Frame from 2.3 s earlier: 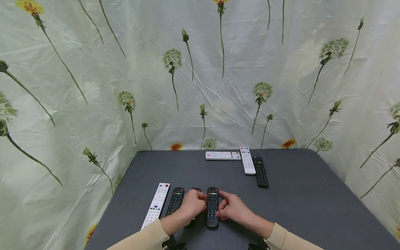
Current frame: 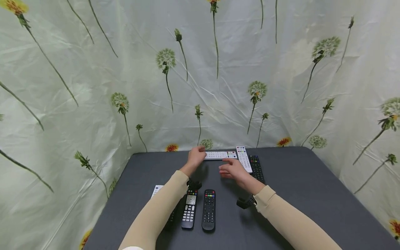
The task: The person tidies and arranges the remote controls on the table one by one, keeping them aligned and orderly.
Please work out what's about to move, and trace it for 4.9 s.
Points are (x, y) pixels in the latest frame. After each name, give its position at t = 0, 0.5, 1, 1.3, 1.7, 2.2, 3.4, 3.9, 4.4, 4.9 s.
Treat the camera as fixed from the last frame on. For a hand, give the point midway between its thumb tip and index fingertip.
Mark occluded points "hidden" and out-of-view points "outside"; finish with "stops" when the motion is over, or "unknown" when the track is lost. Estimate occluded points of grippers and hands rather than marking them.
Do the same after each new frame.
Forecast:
white remote with red logo: (220, 156) (221, 155) (222, 158) (222, 159) (219, 161) (220, 162) (222, 162) (224, 172) (226, 185) (228, 197)
left hand: (203, 150) (207, 149) (209, 155) (211, 155) (212, 158) (215, 160) (216, 162) (218, 170) (218, 183) (220, 194)
right hand: (220, 164) (221, 163) (220, 164) (221, 164) (221, 163) (223, 162) (225, 162) (227, 172) (229, 184) (231, 197)

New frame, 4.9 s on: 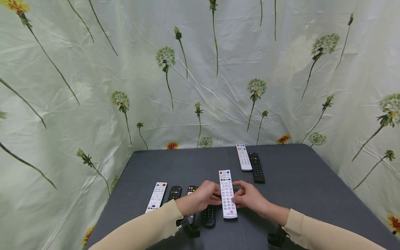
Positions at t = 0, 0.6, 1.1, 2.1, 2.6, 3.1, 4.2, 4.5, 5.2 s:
white remote with red logo: (227, 194) (227, 201) stops
left hand: (220, 191) (221, 195) (218, 193) (219, 180) (225, 157) (227, 151) (236, 162) (236, 167) (234, 164)
right hand: (231, 194) (231, 201) (230, 203) (236, 187) (245, 159) (250, 152) (245, 161) (244, 162) (242, 161)

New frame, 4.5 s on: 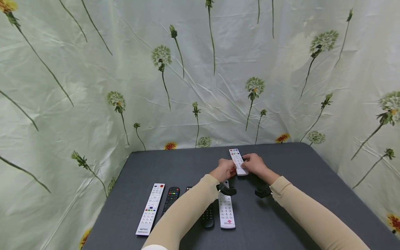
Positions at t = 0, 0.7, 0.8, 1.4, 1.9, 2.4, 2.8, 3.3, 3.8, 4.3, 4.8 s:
white remote: (238, 162) (237, 159) (237, 159) (236, 161) (238, 168) (240, 178) (243, 189) (245, 198) stops
left hand: (234, 167) (232, 164) (232, 164) (232, 166) (233, 174) (234, 177) (235, 184) (239, 192) (240, 194) (238, 193) (238, 189)
right hand: (242, 162) (240, 161) (240, 161) (239, 163) (241, 169) (243, 179) (245, 190) (247, 200) (247, 204) (247, 203) (248, 200)

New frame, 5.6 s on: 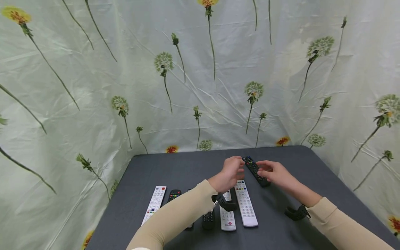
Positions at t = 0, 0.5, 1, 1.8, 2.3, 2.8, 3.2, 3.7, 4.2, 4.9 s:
rectangular black remote: (256, 172) (256, 172) (257, 171) (256, 172) (256, 170) (258, 171) (261, 176) (264, 187) (263, 197) (266, 201)
left hand: (242, 161) (241, 157) (244, 161) (250, 167) (250, 166) (250, 167) (253, 174) (255, 183) (257, 190) (259, 198)
right hand: (256, 169) (261, 157) (261, 163) (259, 170) (258, 169) (259, 169) (262, 174) (265, 185) (267, 191) (268, 200)

